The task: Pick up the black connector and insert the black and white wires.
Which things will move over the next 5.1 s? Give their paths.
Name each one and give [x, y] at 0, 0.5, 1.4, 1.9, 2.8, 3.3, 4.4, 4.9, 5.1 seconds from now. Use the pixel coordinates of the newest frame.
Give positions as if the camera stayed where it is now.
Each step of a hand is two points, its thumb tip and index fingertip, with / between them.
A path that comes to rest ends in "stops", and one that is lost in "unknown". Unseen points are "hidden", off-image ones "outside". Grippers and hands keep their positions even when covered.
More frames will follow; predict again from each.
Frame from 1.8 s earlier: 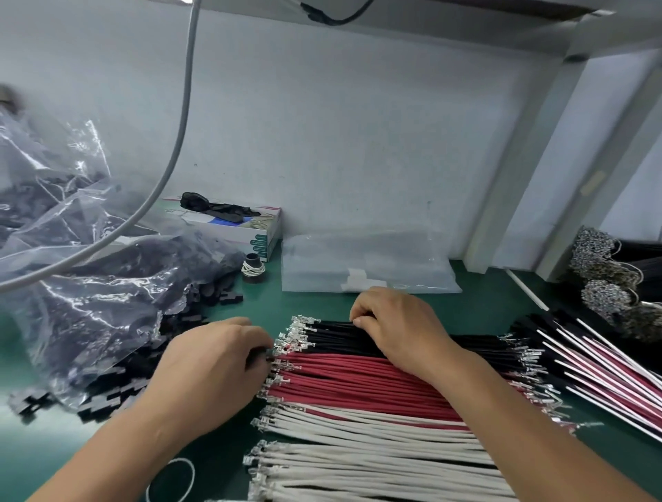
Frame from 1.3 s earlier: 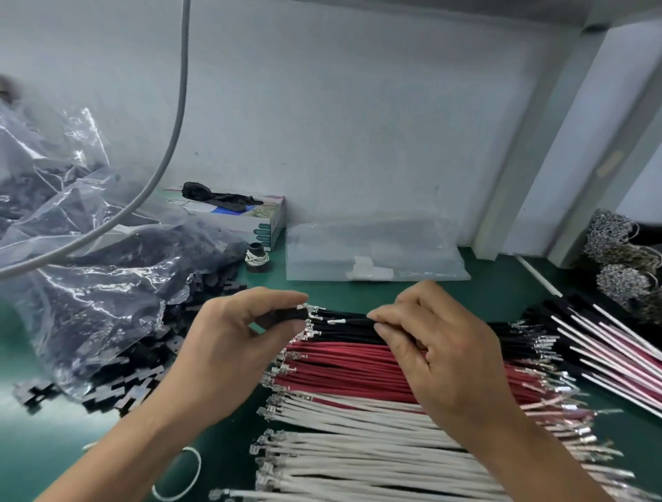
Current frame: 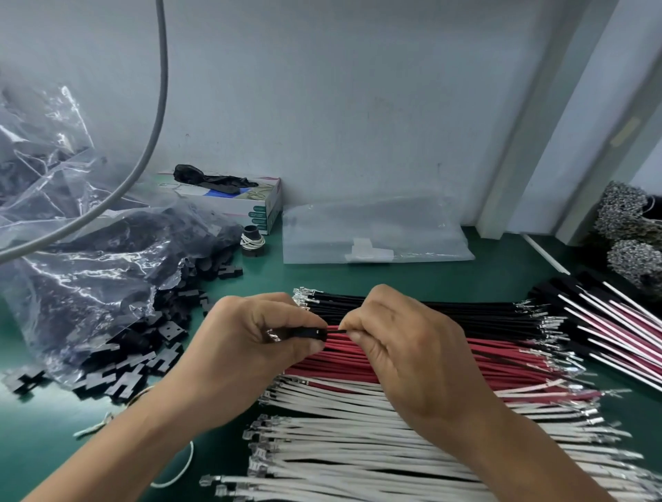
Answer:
black connector: [305, 333] [301, 328] [269, 287] [270, 286] [279, 301] [288, 315] [302, 315] [292, 307] [291, 306]
black wire: [434, 347] [437, 341] [358, 261] [368, 275] [370, 300] [403, 321] [423, 328] [421, 325] [417, 326]
red wire: hidden hidden hidden [410, 323] [444, 327] [435, 338] [428, 342] [432, 338] [431, 337]
left hand: [321, 345]/[329, 329] [319, 339]/[322, 321] [282, 295]/[286, 277] [262, 282]/[281, 279] [277, 293]/[299, 297] [293, 300]/[309, 312] [315, 328]/[319, 314] [305, 324]/[309, 308] [306, 320]/[308, 305]
right hand: [352, 323]/[346, 329] [344, 315]/[347, 319] [332, 345]/[324, 341] [355, 302]/[347, 301] [368, 306]/[362, 299] [358, 313]/[352, 318] [357, 330]/[364, 330] [313, 404]/[321, 403] [303, 429]/[319, 398]

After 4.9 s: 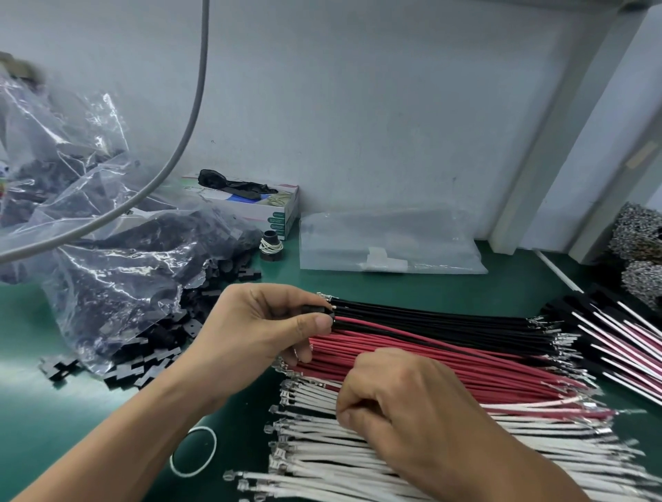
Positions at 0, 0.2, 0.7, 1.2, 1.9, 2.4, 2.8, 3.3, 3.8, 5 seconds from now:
black connector: [314, 311] [314, 309] [314, 311] [314, 311] [312, 319] [313, 326] [312, 331] [316, 328] [322, 314] hidden
white wire: hidden hidden [416, 408] [483, 368] [482, 377] [493, 370] [494, 367] [488, 384] [492, 367] hidden
left hand: [327, 327]/[330, 312] [330, 323]/[330, 310] [328, 326]/[329, 310] [327, 328]/[330, 307] [327, 334]/[332, 320] [329, 341]/[336, 326] [333, 343]/[337, 328] [333, 343]/[336, 325] [328, 327]/[335, 311] [245, 330]/[256, 312]
right hand: [333, 405]/[339, 405] [324, 428]/[338, 399] [346, 378]/[349, 376] [386, 317]/[378, 322] [373, 327]/[368, 329] [375, 324]/[372, 328] [376, 324]/[374, 326] [361, 331]/[362, 339] [373, 312]/[374, 317] outside

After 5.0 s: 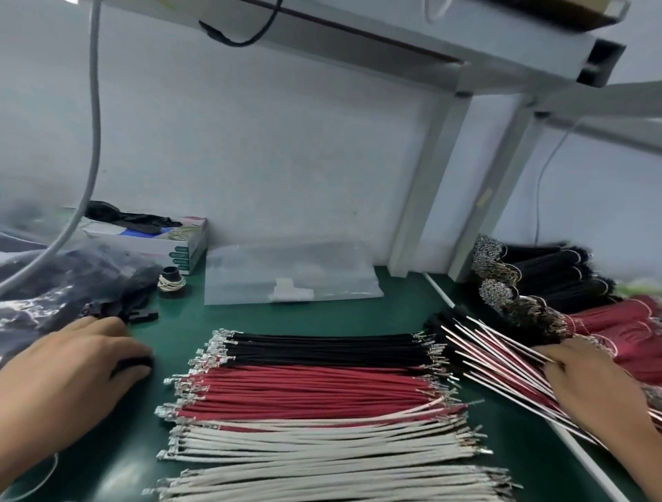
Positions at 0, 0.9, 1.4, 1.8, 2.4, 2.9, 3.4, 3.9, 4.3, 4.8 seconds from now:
black connector: [134, 363] [161, 341] [165, 341] [202, 351] [212, 368] [220, 368] [220, 377] [206, 349] [189, 338] [186, 334]
black wire: hidden hidden [336, 301] [331, 350] [334, 369] [341, 378] [342, 380] [310, 344] [276, 317] [286, 319]
left hand: [137, 378]/[151, 356] [168, 345]/[178, 326] [177, 342]/[187, 325] [214, 363]/[225, 341] [230, 376]/[240, 358] [233, 380]/[241, 358] [233, 387]/[243, 374] [215, 362]/[223, 335] [205, 347]/[207, 326] [198, 344]/[204, 322]
right hand: [558, 370]/[538, 358] [288, 323]/[278, 319] [306, 303]/[282, 295] [290, 344]/[290, 340] [284, 358]/[279, 358] [270, 365]/[267, 369] [262, 360]/[264, 369] [275, 340]/[278, 339] [244, 391]/[239, 393] [241, 388]/[245, 392]

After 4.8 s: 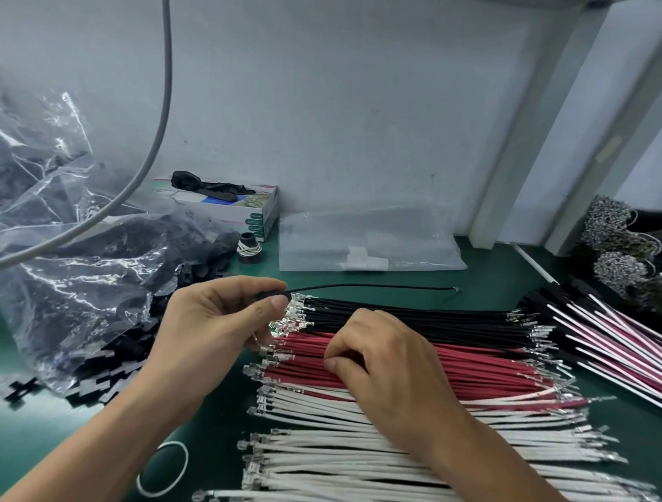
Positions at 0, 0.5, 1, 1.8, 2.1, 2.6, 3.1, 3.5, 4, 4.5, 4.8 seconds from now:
black connector: [271, 296] [287, 302] [289, 311] [296, 327] [300, 324] [303, 328] [290, 318] [291, 315] [286, 314] [290, 316] [293, 322]
black wire: [372, 286] [380, 300] [389, 312] hidden hidden hidden [409, 347] [416, 348] hidden hidden hidden
red wire: hidden [432, 334] [436, 343] [467, 359] [448, 358] [452, 373] [429, 349] [434, 352] [431, 351] [449, 353] [450, 357]
white wire: hidden hidden hidden hidden hidden hidden hidden hidden [456, 365] [475, 358] [460, 358]
left hand: [283, 306]/[286, 285] [277, 303]/[298, 293] [285, 306]/[305, 303] [295, 310]/[311, 318] [310, 342]/[317, 316] [315, 340]/[321, 329] [303, 329]/[304, 318] [302, 330]/[302, 314] [299, 333]/[301, 313] [301, 331]/[305, 312] [305, 341]/[312, 324]
right hand: [323, 355]/[328, 359] [368, 299]/[360, 298] [358, 310]/[354, 305] [352, 325]/[350, 326] [352, 326]/[346, 327] [346, 330]/[343, 337] [297, 412]/[304, 382] [318, 382]/[315, 386] [356, 332]/[359, 345] [357, 330]/[360, 338] [355, 332]/[359, 343]

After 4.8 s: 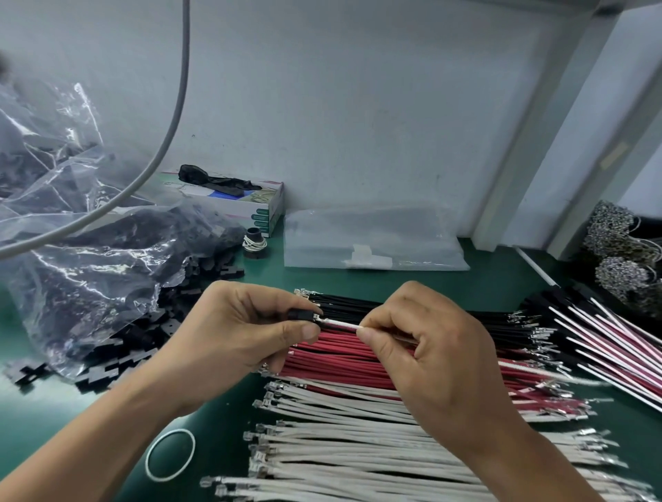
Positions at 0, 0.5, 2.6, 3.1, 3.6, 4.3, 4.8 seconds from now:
white wire: [465, 355] [486, 355] hidden hidden hidden hidden hidden
black connector: hidden hidden hidden hidden hidden [227, 295] [235, 283]
left hand: [312, 335]/[319, 318] [319, 341]/[320, 335] unknown
right hand: [362, 327]/[365, 338] [360, 323]/[366, 336] outside [483, 319]/[472, 310] [479, 327]/[468, 323] [349, 297]/[351, 301] [381, 259]/[362, 260]

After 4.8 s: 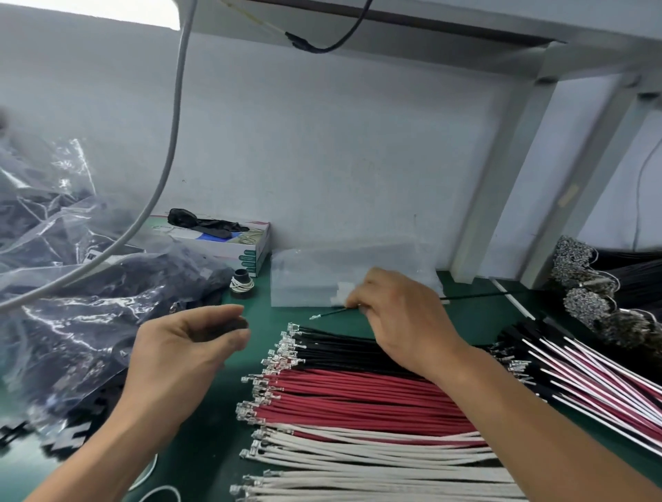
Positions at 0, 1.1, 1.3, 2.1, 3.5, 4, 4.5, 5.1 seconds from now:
black connector: [222, 329] [294, 363] [295, 370] [299, 376] [272, 342] [267, 342] [282, 337] [285, 339]
black wire: [419, 300] [417, 374] [413, 378] [416, 392] [384, 354] [381, 347] [378, 347] [383, 353]
red wire: hidden hidden hidden hidden hidden hidden [428, 352] [437, 407]
left hand: [247, 334]/[241, 310] [306, 384]/[306, 350] [307, 390]/[309, 359] [312, 394]/[315, 364] [282, 352]/[281, 335] [270, 347]/[273, 326] [271, 339]/[286, 334] [280, 338]/[293, 333]
right hand: [364, 300]/[345, 300] [357, 365]/[342, 352] [354, 369]/[339, 357] [336, 371]/[334, 375] [320, 399]/[316, 403] [311, 394]/[315, 398] [374, 323]/[359, 304] [343, 351]/[328, 334]

